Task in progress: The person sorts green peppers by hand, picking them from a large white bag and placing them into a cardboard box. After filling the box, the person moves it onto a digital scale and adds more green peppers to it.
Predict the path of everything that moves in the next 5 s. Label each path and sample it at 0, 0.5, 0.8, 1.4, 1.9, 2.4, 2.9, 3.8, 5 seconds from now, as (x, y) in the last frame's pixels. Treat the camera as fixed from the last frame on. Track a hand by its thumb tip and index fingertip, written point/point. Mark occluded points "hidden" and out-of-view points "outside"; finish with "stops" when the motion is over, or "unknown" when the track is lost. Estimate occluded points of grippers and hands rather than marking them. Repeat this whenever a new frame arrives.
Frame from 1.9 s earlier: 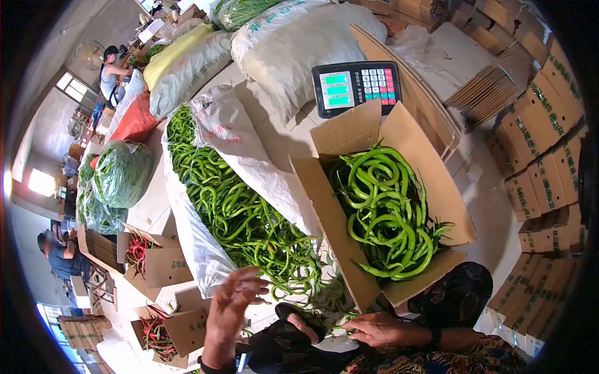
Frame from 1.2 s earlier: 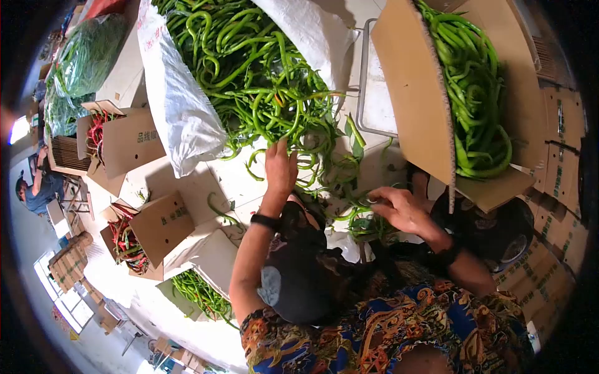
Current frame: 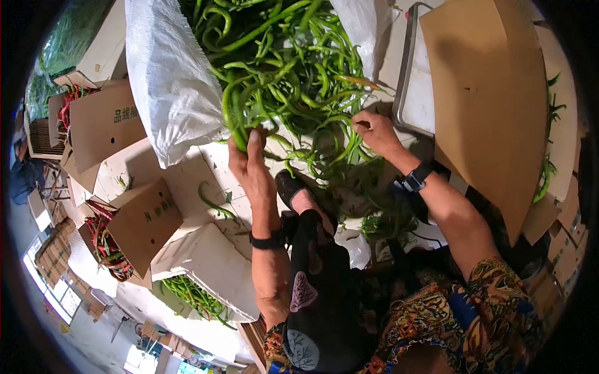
open cardboard box of green peppers: (496, 117) (496, 117) (496, 117) (496, 117) (496, 117) (496, 117) (496, 117) (496, 117) (506, 109)
bunch of long green peppers: (236, 114) (279, 151) (274, 140) (273, 120) (170, 317) outside hidden hidden (546, 185)
left hand: (256, 134)/(255, 126) (284, 173)/(288, 169) (287, 171)/(288, 157) (288, 176)/(282, 153) outside/(223, 351) outside unknown
right hand: (356, 126)/(356, 121) (351, 127)/(357, 116) (357, 119)/(366, 109) (389, 125)/(359, 109) unknown

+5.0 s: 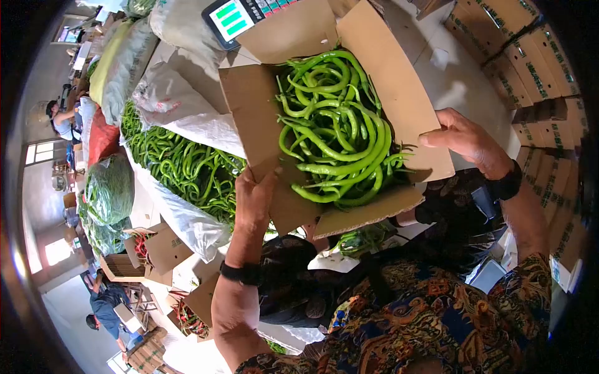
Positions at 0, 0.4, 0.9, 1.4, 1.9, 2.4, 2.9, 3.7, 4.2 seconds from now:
open cardboard box of green peppers: (332, 126) (325, 134) (317, 129) (321, 140) (323, 144) (321, 143) (317, 139) stops
bunch of long green peppers: (354, 159) (354, 159) (354, 159) (354, 159) (354, 159) (354, 159) (356, 174) (360, 164) (323, 99)
left hand: (278, 172)/(277, 156) (267, 180)/(269, 174) (253, 165)/(259, 167) (250, 169)/(256, 170) (262, 179)/(262, 171) (314, 184)/(326, 164) (335, 185)/(339, 173) (342, 212)/(339, 173) (293, 126)/(291, 80)
right hand: (429, 139)/(420, 126) (411, 144)/(408, 140) (386, 104)/(389, 103) (382, 103)/(386, 100) (385, 118)/(389, 110) (383, 130)/(382, 120) (383, 150)/(379, 150) (379, 170)/(349, 130) (345, 109)/(332, 94)

